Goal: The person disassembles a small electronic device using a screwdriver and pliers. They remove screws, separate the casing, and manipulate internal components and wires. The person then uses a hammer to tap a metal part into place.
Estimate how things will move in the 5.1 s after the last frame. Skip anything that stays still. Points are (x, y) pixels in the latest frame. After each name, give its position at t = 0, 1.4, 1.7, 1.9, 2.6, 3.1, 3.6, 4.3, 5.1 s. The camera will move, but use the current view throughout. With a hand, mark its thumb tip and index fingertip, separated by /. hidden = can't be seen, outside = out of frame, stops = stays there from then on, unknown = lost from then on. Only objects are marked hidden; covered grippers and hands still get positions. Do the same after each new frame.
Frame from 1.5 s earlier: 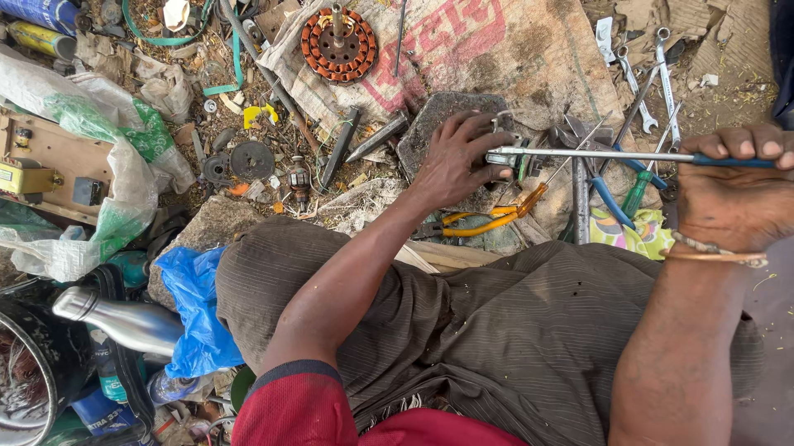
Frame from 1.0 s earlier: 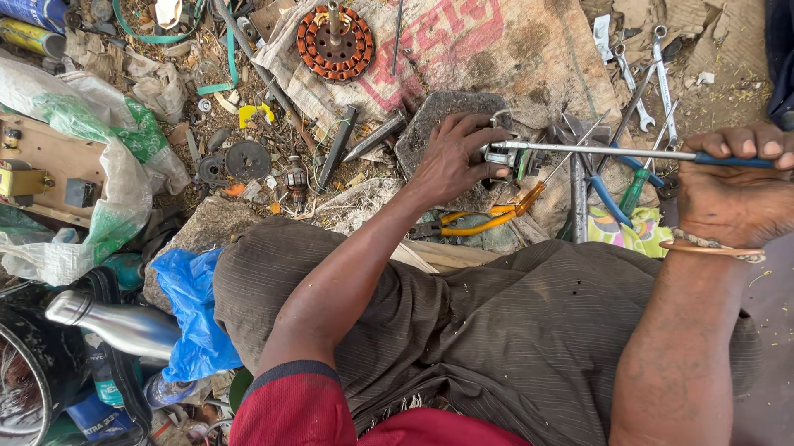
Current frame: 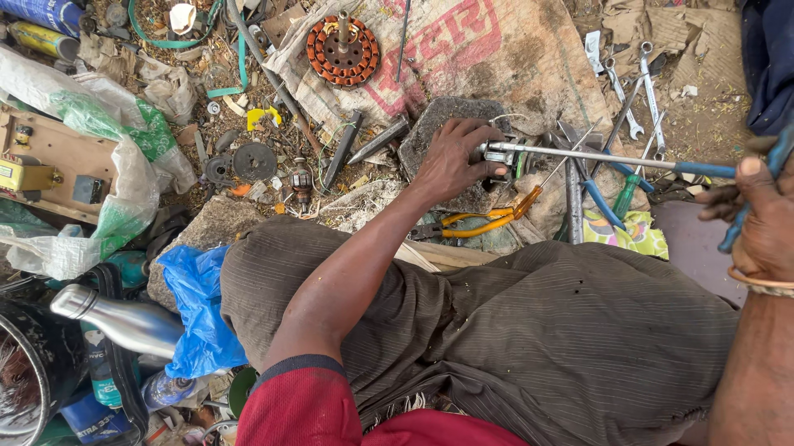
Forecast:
blue T-handle socket wrench: (651, 164) hidden (664, 165) (671, 167) (671, 165) (678, 126) (649, 109) (631, 125) (616, 97)
small electric motor: (521, 159) (522, 150) (525, 156) (529, 157) (530, 155) (528, 145) (512, 139) (509, 151) (505, 139)
metal motor end bracket: (495, 157) (496, 149) (499, 155) (500, 154) (501, 153) (501, 143) (485, 138) hidden hidden
left hand: (502, 174)/(501, 141) (513, 166)/(510, 124) (509, 175)/(508, 132) (511, 175)/(510, 135) (512, 177)/(509, 133) (516, 174)/(496, 105) (511, 169)/(476, 122) (516, 178)/(522, 151) (517, 150)/(508, 154)

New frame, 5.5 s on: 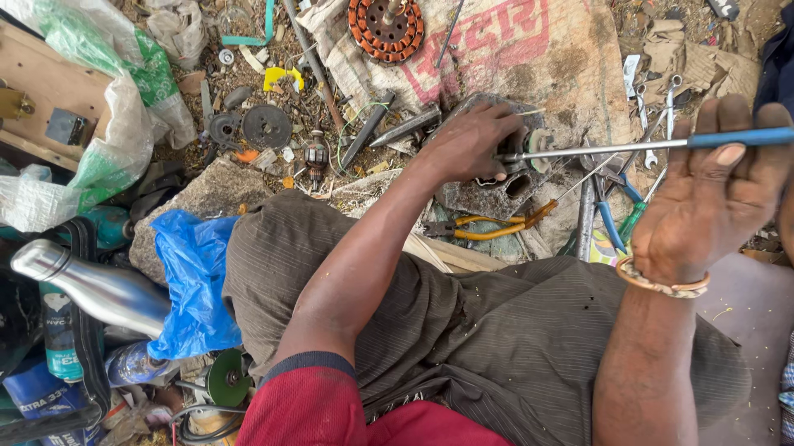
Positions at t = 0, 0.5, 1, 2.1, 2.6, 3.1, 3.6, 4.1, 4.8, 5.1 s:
blue T-handle socket wrench: (664, 144) (669, 146) (665, 150) hidden (704, 135) (613, 164) stops
small electric motor: (527, 149) (526, 151) (526, 151) (511, 153) (511, 153) (520, 144) (478, 153) (414, 120) (490, 164) (372, 112)
metal motor end bracket: hidden hidden hidden (479, 159) (479, 159) (495, 171) (511, 183) (490, 210) (484, 204) (481, 202)
left hand: (498, 176)/(509, 146) (490, 178)/(495, 159) (491, 179)/(492, 163) (192, 72)/(171, 52) (493, 169)/(484, 113) (534, 160)/(518, 112) (479, 129)/(465, 101) (388, 77)/(375, 73) (490, 151)/(496, 118) (334, 79)/(344, 75)
right hand: (725, 143)/(754, 118) (717, 145)/(744, 127) (712, 142)/(740, 125) unknown

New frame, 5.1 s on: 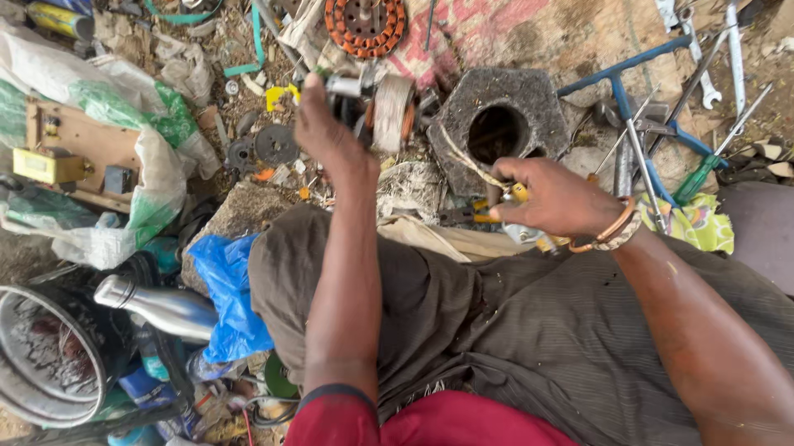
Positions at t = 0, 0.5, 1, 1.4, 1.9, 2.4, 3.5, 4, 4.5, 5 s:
small electric motor: (370, 108) (366, 84) (411, 85) stops
metal motor end bracket: (494, 181) (543, 157) (491, 123) (473, 109) (542, 121) (535, 145) (484, 104) (487, 98) (483, 97) (476, 94)
orange-handled screwdriver: (604, 164) (604, 164) (596, 172) (618, 166) (647, 91) (609, 95) (588, 167) (582, 168) (573, 176) (567, 161)
yellow plate with brass brush holders: (517, 191) (557, 151) (495, 117) (473, 104) (565, 113) (540, 133) (479, 108) (488, 101) (485, 99) (476, 99)
left hand: (317, 87)/(331, 79) (396, 75)/(336, 37) (482, 99)/(504, 96) (452, 73)/(492, 79) (549, 153)/(537, 72) (543, 161)/(548, 101) (508, 108)/(482, 85) (513, 98)/(482, 68) (498, 102)/(481, 74) (501, 103)/(472, 75)
right hand: (486, 212)/(492, 191) (525, 143)/(540, 119) (572, 178)/(588, 157) (602, 192)/(621, 178) (598, 115)/(610, 116) (559, 125)/(584, 125) (597, 186)/(613, 168) (591, 190)/(605, 170) (582, 196)/(579, 172) (576, 187)/(603, 160)

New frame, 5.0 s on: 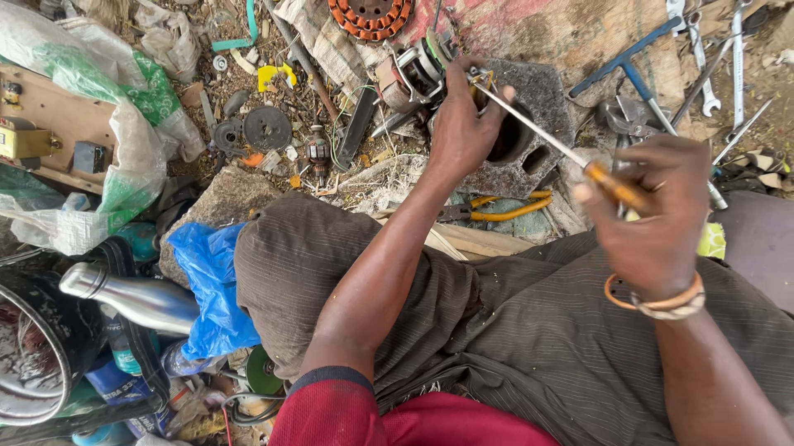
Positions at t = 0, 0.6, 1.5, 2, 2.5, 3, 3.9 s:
metal motor end bracket: (479, 87) (484, 88) (490, 88) (494, 91) (545, 126) (518, 135) (514, 169)
orange-handled screwdriver: (578, 161) (601, 136) (604, 136) (602, 138) (654, 130) (543, 172) (577, 141)
yellow plate with brass brush holders: (480, 92) (482, 90) (488, 92) (497, 91) (545, 114) (523, 135) (514, 154)
left hand: (505, 97)/(476, 66) (509, 100)/(482, 53) (517, 97)/(491, 60) (525, 100)/(496, 67) (545, 111)/(562, 85) (478, 109)/(510, 110) (492, 123)/(539, 142)
right hand: (584, 188)/(615, 161) (628, 154)/(650, 148) (625, 160)/(666, 134) (653, 153)/(661, 147) (613, 138)/(598, 137) (549, 167)/(548, 142) (549, 188)/(535, 165)

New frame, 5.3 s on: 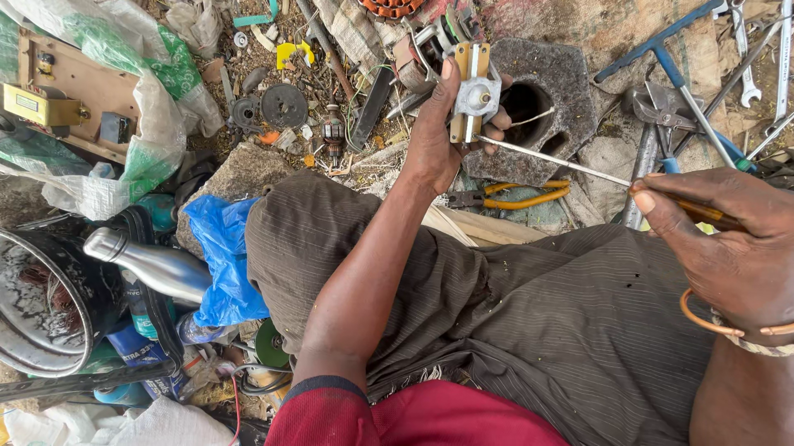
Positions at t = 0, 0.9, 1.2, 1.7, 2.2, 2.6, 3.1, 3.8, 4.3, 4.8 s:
metal motor end bracket: (476, 97) (479, 104) (479, 99) (492, 104) (505, 100) (511, 92) (526, 104) stops
orange-handled screwdriver: (620, 182) (591, 178) (597, 169) (634, 153) (624, 131) (662, 141) (544, 158) (546, 167) (547, 161) (546, 154)
yellow plate with brass brush holders: (469, 72) (468, 94) (470, 88) (482, 115) (498, 114) (501, 105) (520, 86) (518, 96) stops
left hand: (442, 67)/(504, 83) (459, 77)/(502, 98) (456, 72)/(499, 93) (462, 79)/(515, 98) (476, 75)/(526, 95) (473, 71)/(531, 92) (493, 78)/(532, 98) (498, 87)/(530, 110) stops
right hand: (644, 201)/(653, 188) (610, 195)/(630, 179) (609, 192)/(624, 173) (632, 148)/(700, 110) (570, 145)/(583, 116) (602, 138)/(619, 110) (512, 164)/(530, 152) (513, 171)/(518, 152) (517, 170)/(527, 147) (513, 171)/(521, 153)

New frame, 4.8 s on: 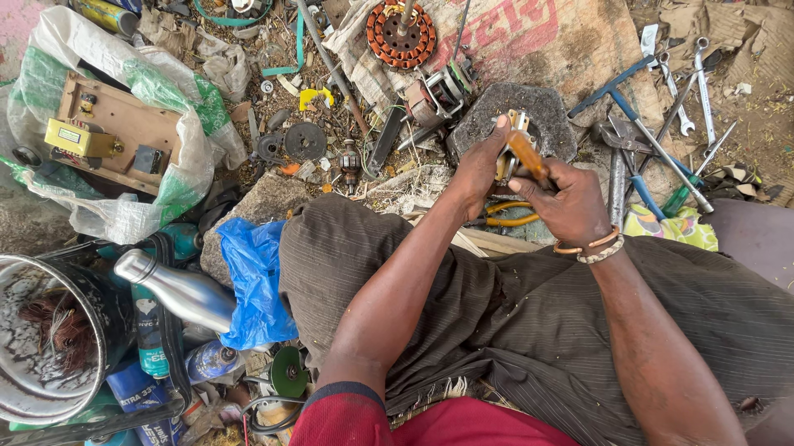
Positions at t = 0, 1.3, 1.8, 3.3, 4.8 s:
metal motor end bracket: (517, 140) (554, 130) (546, 149) (467, 103) (483, 127)
orange-handled screwdriver: (541, 173) (635, 126) (601, 157) (371, 78) (685, 152)
yellow plate with brass brush holders: (512, 129) hidden (551, 143) hidden (151, 111)
left hand: (498, 121)/(519, 145) (556, 137)/(564, 129) (549, 174)/(557, 149) (462, 91)/(478, 88) (479, 121)/(487, 106)
right hand: (514, 189)/(519, 174) (601, 138)/(619, 123) (553, 183)/(581, 137) (433, 93)/(435, 54) (526, 246)/(511, 227)

